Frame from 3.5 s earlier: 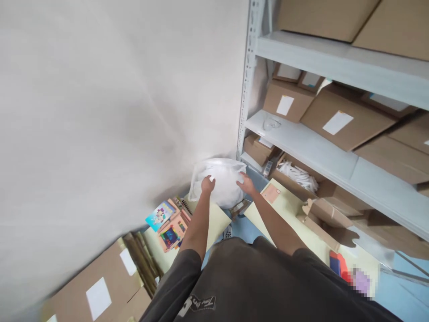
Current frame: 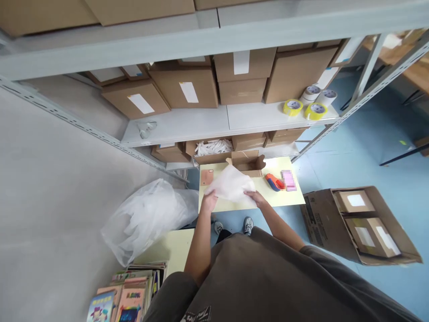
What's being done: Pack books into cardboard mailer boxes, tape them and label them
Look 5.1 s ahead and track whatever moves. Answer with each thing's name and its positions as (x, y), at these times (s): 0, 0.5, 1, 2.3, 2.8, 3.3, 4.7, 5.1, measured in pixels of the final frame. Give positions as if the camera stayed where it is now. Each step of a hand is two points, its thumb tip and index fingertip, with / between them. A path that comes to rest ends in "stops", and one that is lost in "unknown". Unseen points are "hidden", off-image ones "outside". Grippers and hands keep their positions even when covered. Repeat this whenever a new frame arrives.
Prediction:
small pink book: (207, 176) (207, 176) (207, 176) (200, 177) (227, 187) (221, 196) (230, 195) (231, 196)
white foam wrapping sheet: (230, 184) (232, 196) (239, 198) (245, 197) (245, 197) (245, 197) (239, 200) (240, 201)
left hand: (215, 187)/(215, 184) (211, 199)/(210, 201) (216, 206)/(214, 209) (196, 180)/(197, 180) (221, 189)/(221, 189) (214, 201)/(215, 198) (230, 204)/(231, 201) (227, 202)/(224, 199)
right hand: (244, 193)/(244, 191) (249, 192)/(251, 194) (258, 191)/(261, 191) (207, 185)/(206, 179) (227, 191)/(229, 189) (227, 200)/(228, 199) unknown

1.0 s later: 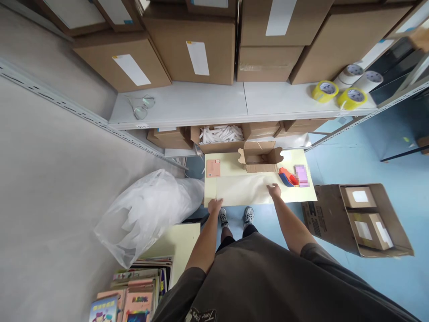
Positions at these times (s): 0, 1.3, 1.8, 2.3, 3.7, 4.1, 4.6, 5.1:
small pink book: (213, 167) (205, 168) (237, 181) (228, 189) (238, 189) stops
left hand: (223, 200)/(220, 203) (201, 171)/(201, 171) (232, 184)/(231, 182) (221, 194)/(221, 191) (238, 199)/(239, 195) (235, 195)/(231, 193) (234, 196)/(232, 196) (239, 197)/(238, 193)
right hand: (269, 186)/(271, 185) (213, 177)/(211, 170) (238, 185)/(240, 183) (234, 193)/(235, 192) unknown

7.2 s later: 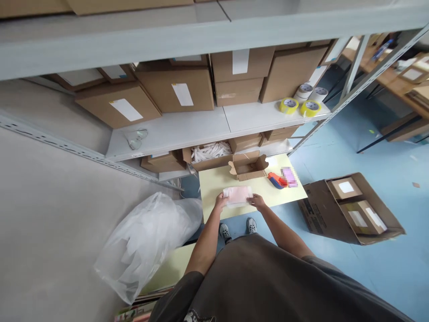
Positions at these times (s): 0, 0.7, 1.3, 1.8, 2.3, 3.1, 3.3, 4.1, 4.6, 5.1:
small cardboard mailer box: (249, 166) (249, 166) (249, 166) (244, 171) (237, 176) (238, 174) (238, 177) (245, 179) (245, 181) (246, 182)
small pink book: (237, 195) (249, 166) (248, 167) (240, 175) (240, 175) hidden hidden hidden hidden hidden
white foam wrapping sheet: (237, 195) (249, 166) (248, 167) (240, 175) (240, 175) hidden hidden hidden hidden hidden
orange and blue tape dispenser: (278, 181) (278, 181) (278, 181) (278, 181) (278, 181) (278, 181) (278, 181) (271, 179) (267, 177) (254, 181)
left hand: (231, 198)/(229, 195) (239, 170)/(238, 166) (236, 168)/(234, 164) (228, 176)/(227, 172) (231, 195)/(229, 178) (230, 178)/(227, 166) (230, 180)/(229, 174) (236, 174)/(228, 170) (237, 176)/(228, 173) (240, 177)/(231, 174)
right hand: (246, 198)/(250, 197) (257, 169)/(261, 169) (261, 161)/(261, 160) (262, 169)/(261, 169) (249, 185)/(249, 174) (248, 175)/(244, 159) (250, 175)/(245, 168) (279, 178)/(278, 176) (273, 179)/(273, 176) (256, 181)/(257, 182)

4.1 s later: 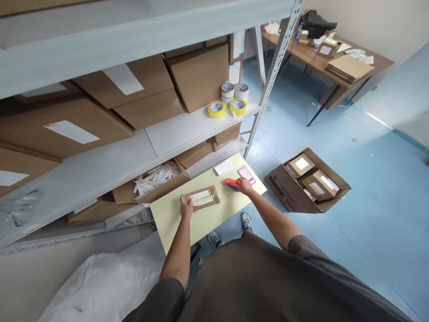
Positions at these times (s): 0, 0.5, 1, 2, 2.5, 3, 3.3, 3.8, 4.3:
orange and blue tape dispenser: (234, 184) (231, 182) (215, 195) stops
left hand: (192, 197)/(183, 195) (193, 198)/(183, 198) (196, 198)/(188, 198) (192, 199)/(197, 201) (179, 204)/(185, 204) (180, 202)/(186, 204) (182, 202)/(186, 204) (184, 206)/(190, 206) (188, 206)/(190, 206)
right hand: (236, 185)/(236, 182) (233, 186)/(233, 182) (207, 202)/(211, 200) (206, 201)/(210, 198) (208, 199)/(212, 196) (209, 201)/(215, 197) (208, 199)/(215, 196) (207, 200)/(212, 196) (205, 201)/(212, 195)

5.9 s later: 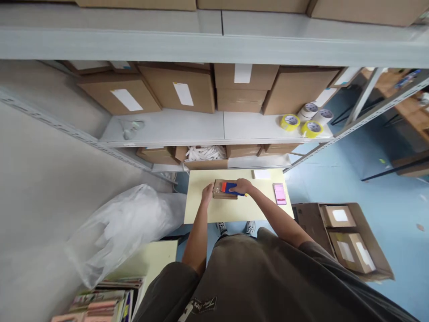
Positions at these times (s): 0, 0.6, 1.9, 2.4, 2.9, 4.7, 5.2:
small cardboard mailer box: hidden (250, 188) (240, 189) (247, 189) (225, 187) (236, 186) (236, 177)
orange and blue tape dispenser: (231, 188) (259, 187) (246, 188) (284, 194) (240, 185) (261, 194) (261, 194)
right hand: (229, 192)/(236, 188) (257, 191)/(262, 188) (242, 190)/(247, 186) (283, 196)/(289, 196) (236, 189)/(242, 185) unknown

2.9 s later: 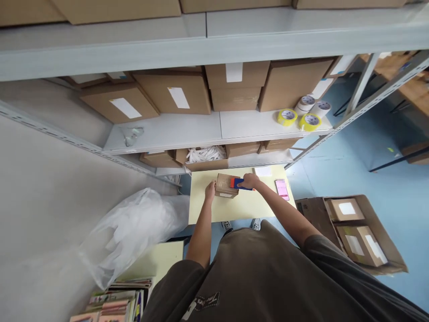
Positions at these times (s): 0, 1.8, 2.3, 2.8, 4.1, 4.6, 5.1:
small cardboard mailer box: (226, 186) (237, 185) (236, 176) stops
orange and blue tape dispenser: (241, 183) (264, 191) stops
left hand: (214, 180)/(217, 183) (232, 181)/(229, 183) (230, 182)/(229, 182) (229, 190)/(228, 189) (253, 169)/(253, 170) (265, 160)/(263, 165) (254, 169)/(252, 168)

